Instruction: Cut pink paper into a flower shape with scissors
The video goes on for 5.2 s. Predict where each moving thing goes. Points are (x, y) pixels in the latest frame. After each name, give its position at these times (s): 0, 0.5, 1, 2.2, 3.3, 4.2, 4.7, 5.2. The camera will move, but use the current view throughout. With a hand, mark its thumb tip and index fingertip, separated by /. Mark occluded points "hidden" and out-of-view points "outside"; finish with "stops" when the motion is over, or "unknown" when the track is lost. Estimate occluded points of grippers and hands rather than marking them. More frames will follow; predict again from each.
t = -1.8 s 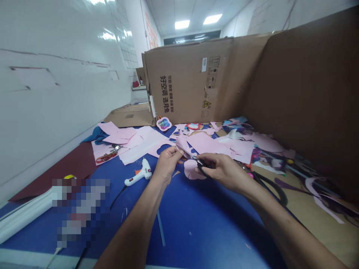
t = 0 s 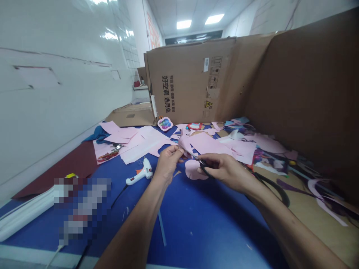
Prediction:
small pink paper piece: (185, 144) (185, 144) (185, 144) (182, 152) (181, 152) (186, 145) stops
left hand: (185, 149)/(184, 154) (185, 150)/(183, 154) (185, 150)/(183, 155) (181, 148)/(177, 151) (181, 150)/(178, 151) (178, 145)/(177, 144) (186, 149)/(184, 153) (185, 149)/(183, 153)

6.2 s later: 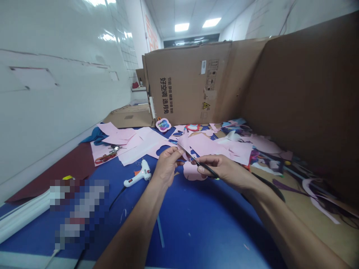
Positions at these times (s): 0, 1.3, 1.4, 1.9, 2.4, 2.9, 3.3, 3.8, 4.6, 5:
small black-handled scissors: (197, 161) (199, 166) (198, 167) stops
small pink paper piece: (184, 146) (183, 151) (183, 152) stops
left hand: (185, 150)/(181, 155) (177, 146)/(176, 145) (179, 147)/(176, 148) (181, 150)/(177, 153) stops
right hand: (196, 170)/(190, 167) (197, 175)/(192, 169) (196, 177)/(191, 172) (195, 178)/(193, 179) (197, 176)/(193, 176) (197, 176)/(194, 176) (197, 176)/(195, 178) (199, 176)/(196, 179) (197, 176)/(195, 177) (198, 176)/(192, 172)

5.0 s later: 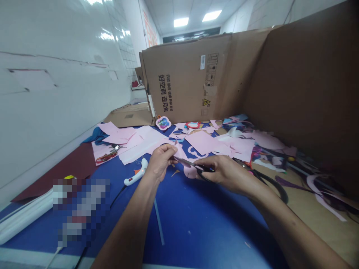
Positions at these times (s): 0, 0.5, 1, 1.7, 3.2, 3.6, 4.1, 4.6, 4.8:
small pink paper piece: (180, 152) (180, 153) (180, 153) (183, 145) stops
right hand: (197, 174)/(191, 170) (199, 174)/(192, 169) (197, 173)/(192, 169) (198, 168)/(190, 161) stops

